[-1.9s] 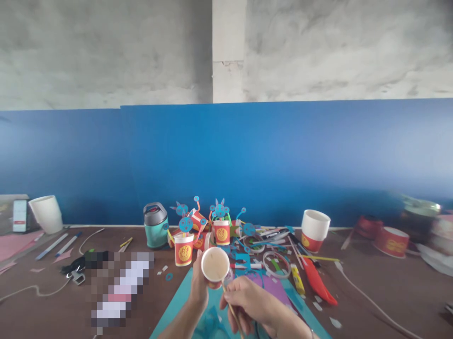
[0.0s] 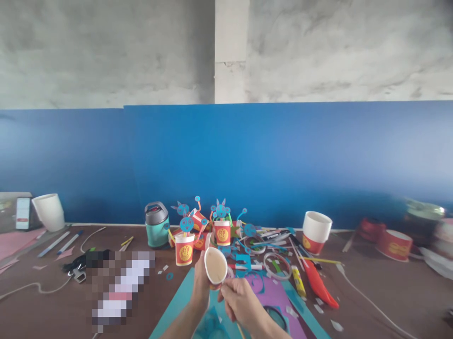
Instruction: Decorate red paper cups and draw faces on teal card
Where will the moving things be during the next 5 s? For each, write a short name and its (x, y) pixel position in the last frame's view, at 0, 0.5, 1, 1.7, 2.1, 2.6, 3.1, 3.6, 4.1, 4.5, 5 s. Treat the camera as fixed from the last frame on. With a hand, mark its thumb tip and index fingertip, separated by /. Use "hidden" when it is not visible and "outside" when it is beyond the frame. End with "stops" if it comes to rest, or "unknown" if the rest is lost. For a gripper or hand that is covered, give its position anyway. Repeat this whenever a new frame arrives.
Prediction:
red paper cup with yellow emblem: (216, 267) (216, 266) (216, 266) (220, 259) (219, 258) (216, 260) (226, 263) (228, 265) stops
wooden stick: (238, 323) (240, 323) (240, 317) (250, 304) (235, 319) stops
black-handled scissors: (273, 316) (273, 316) (273, 316) (273, 316) (268, 317) (263, 317) (252, 265) (241, 275) (243, 282) (240, 279) (243, 286)
right hand: (217, 286)/(219, 301) (218, 278)/(219, 296) (219, 275)/(219, 294) (237, 280)/(240, 298) (249, 309)/(256, 324) (265, 309)/(247, 279) (255, 260)/(240, 250) (252, 269)/(234, 262) (253, 273)/(238, 271) (250, 275)/(235, 271) (249, 275)/(235, 270)

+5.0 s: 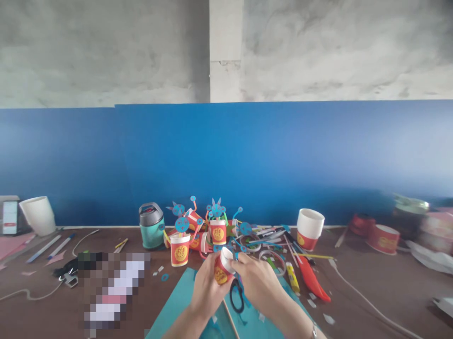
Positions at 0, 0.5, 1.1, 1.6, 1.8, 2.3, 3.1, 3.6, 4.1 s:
red paper cup with yellow emblem: (224, 266) (224, 269) (210, 255) (208, 253) (210, 253) (217, 258) (218, 258) (219, 258) (221, 262)
wooden stick: (230, 318) (230, 318) (230, 318) (232, 309) (243, 296) (247, 303) (246, 303) (245, 304) (255, 302)
black-handled scissors: (236, 284) (232, 281) (248, 288) stops
left hand: (228, 275)/(223, 252) (230, 279)/(227, 257) (218, 257)/(208, 244) (216, 258)/(205, 242) (218, 258)/(206, 241) (223, 264)/(211, 241) (223, 266)/(209, 241) (226, 266)/(213, 242) (227, 268)/(219, 248)
right hand: (244, 273)/(230, 269) (242, 272)/(228, 269) (261, 275)/(250, 273) (252, 331)/(249, 334) (255, 311)/(254, 315) (240, 290)/(236, 295) (233, 283)/(228, 287) (232, 284)/(229, 288) (230, 269)/(234, 285)

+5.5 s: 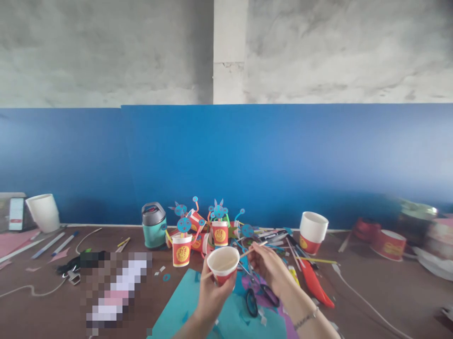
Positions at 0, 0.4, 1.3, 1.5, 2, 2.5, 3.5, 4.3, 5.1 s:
red paper cup with yellow emblem: (223, 265) (224, 265) (224, 268) (223, 268) (228, 273) (230, 275) (230, 276) (221, 263) (220, 265)
wooden stick: (245, 254) (251, 252) (244, 255) (243, 255) (228, 273) (234, 271) (222, 286) (234, 305) (228, 315)
left hand: (236, 271)/(224, 253) (236, 274)/(223, 254) (235, 280)/(220, 252) (233, 278)/(218, 252) (239, 285)/(229, 257) (242, 290)/(229, 259) (241, 289)/(229, 260) (232, 273)/(220, 251) (217, 259)/(217, 251)
right hand: (250, 242)/(251, 251) (257, 239)/(258, 246) (255, 241)/(256, 248) (256, 241)/(256, 246) (244, 245)/(248, 258) (249, 242)/(253, 257) (239, 249)/(248, 265) (238, 262)/(243, 274) (256, 275)/(254, 275)

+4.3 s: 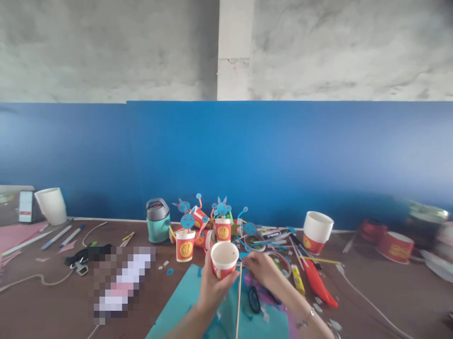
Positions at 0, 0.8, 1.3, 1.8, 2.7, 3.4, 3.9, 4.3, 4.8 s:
wooden stick: (239, 301) (234, 311) stops
black-handled scissors: (257, 287) (257, 287) (258, 280) (256, 268) (252, 275) (254, 270) (252, 274) stops
left hand: (236, 269)/(223, 248) (220, 255)/(220, 248) (218, 256)/(219, 250) unknown
right hand: (241, 260)/(245, 272) (259, 273)/(257, 273) (270, 289)/(262, 281) (255, 277)/(252, 265) (252, 284)/(242, 262) (257, 279)/(247, 261) (255, 284)/(244, 263) stops

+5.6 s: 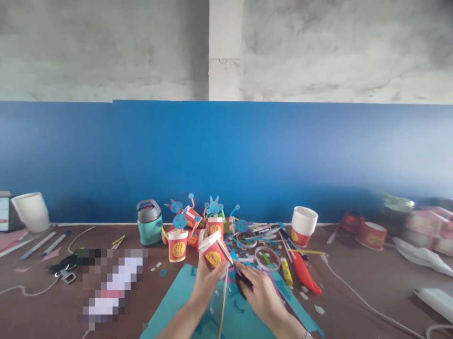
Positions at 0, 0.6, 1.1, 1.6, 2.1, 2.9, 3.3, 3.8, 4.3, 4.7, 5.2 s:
red paper cup with yellow emblem: (215, 251) (214, 251) (215, 252) (217, 254) (216, 254) (219, 257) (213, 253) (205, 248) (214, 273) stops
wooden stick: (224, 303) (224, 303) (224, 303) (224, 303) (224, 303) (224, 303) (224, 303) (228, 303) (237, 303) stops
black-handled scissors: (239, 271) (241, 268) (240, 268) (241, 269) (242, 268) (248, 275) (248, 270) (253, 274) stops
left hand: (227, 260)/(213, 241) (221, 257)/(212, 241) (221, 258)/(216, 243) (224, 261)/(220, 247) (222, 259)/(218, 247) (227, 268)/(215, 242) (222, 262)/(206, 243) (215, 254)/(202, 243) (225, 289)/(216, 265) (224, 284)/(212, 258) (219, 283)/(208, 254)
right hand: (240, 279)/(231, 261) (243, 278)/(234, 259) (246, 276)/(234, 259) (245, 276)/(234, 258) (247, 274)/(237, 259) (253, 283)/(250, 270) (254, 272)/(251, 266) (236, 311)/(223, 312) (241, 298)/(229, 298) (241, 294)/(228, 293) (268, 270)/(259, 261)

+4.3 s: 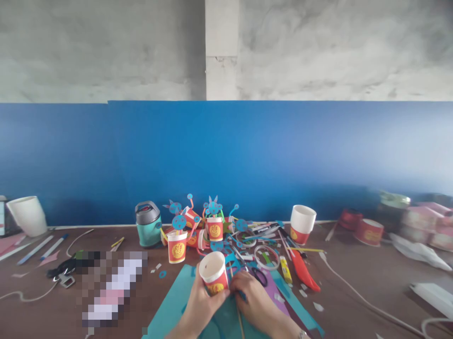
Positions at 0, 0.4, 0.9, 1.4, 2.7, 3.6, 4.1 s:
red paper cup with yellow emblem: (214, 273) (214, 270) (216, 272) (215, 274) (204, 266) stops
black-handled scissors: (253, 272) (253, 272) (253, 272) (253, 272) (252, 275) (236, 289) (232, 297)
left hand: (226, 289)/(216, 265) (224, 284)/(212, 258) (219, 283)/(208, 254) (222, 285)/(213, 259) (199, 259)/(210, 259) (195, 258)/(203, 256) (198, 258)/(205, 257)
right hand: (241, 297)/(229, 298) (241, 293)/(228, 292) (268, 268)/(259, 260) (265, 268)/(257, 260) (260, 283)/(249, 261) (237, 303)/(230, 283) (239, 322)/(232, 301)

